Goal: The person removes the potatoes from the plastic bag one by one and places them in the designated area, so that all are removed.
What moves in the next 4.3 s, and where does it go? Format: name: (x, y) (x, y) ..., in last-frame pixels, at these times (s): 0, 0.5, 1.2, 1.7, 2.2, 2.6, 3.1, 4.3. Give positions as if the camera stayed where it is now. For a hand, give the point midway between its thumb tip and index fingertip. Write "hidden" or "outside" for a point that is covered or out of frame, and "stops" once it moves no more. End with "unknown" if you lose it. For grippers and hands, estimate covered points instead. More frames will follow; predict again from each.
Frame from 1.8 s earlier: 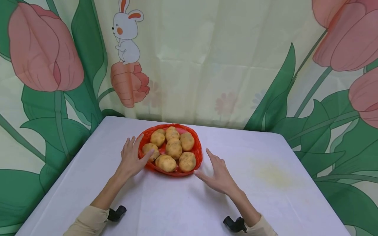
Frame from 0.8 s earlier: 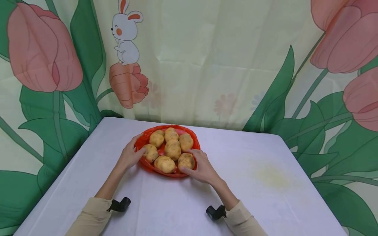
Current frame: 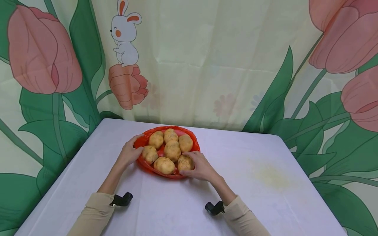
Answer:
yellow-brown potato: (185, 164) (187, 164) (190, 166) (199, 167) (207, 159) (209, 154) (210, 149) (210, 147)
right hand: (183, 164) (184, 163) (188, 166) (197, 168) (207, 159) (208, 154) (209, 149) (209, 147)

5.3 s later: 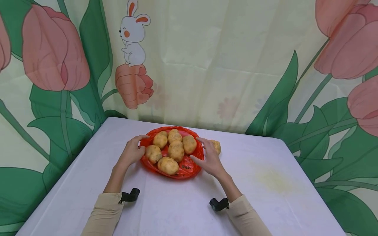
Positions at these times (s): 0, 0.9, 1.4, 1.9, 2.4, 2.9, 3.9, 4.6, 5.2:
yellow-brown potato: (189, 144) (189, 144) (189, 143) (189, 144) (192, 144) (197, 149) (214, 152) (225, 153) (229, 150)
right hand: (195, 148) (190, 142) (188, 144) (189, 145) (193, 145) (198, 148) (216, 153) (227, 153) (231, 150)

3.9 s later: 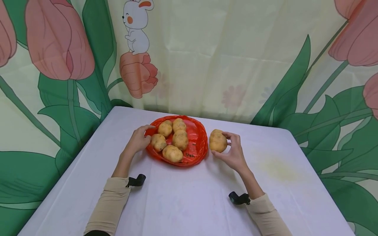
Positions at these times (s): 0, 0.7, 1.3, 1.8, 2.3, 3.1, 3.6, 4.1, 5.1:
yellow-brown potato: (218, 142) (229, 143) (234, 140) (235, 140) (235, 140) (239, 142) stops
right hand: (220, 143) (232, 143) (236, 140) (237, 140) (238, 140) (223, 140) (208, 142) (196, 142) (183, 140)

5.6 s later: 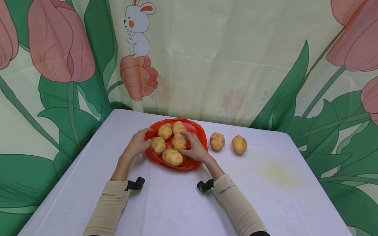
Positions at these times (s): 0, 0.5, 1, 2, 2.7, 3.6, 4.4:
yellow-brown potato: (180, 143) (184, 141) (190, 144) (207, 150) (220, 151) (236, 152) (250, 154)
right hand: (181, 142) (186, 140) (192, 144) (210, 150) (222, 151) (240, 152) (253, 153)

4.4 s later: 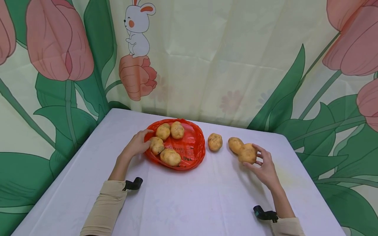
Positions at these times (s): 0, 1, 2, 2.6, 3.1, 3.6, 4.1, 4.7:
yellow-brown potato: (247, 155) (258, 152) (254, 148) stops
right hand: (251, 154) (262, 150) (258, 146) (256, 146) (256, 147) (255, 146) (248, 144) (231, 142)

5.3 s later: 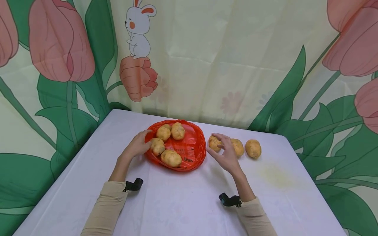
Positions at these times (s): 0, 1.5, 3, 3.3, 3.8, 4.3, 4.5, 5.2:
pale oval potato: (171, 158) (171, 158) (170, 159) (172, 158) (176, 156) (189, 155) (196, 155) (209, 158)
right hand: (211, 142) (177, 153) (171, 158) (173, 158) (178, 157) (191, 156) (197, 156) (211, 158)

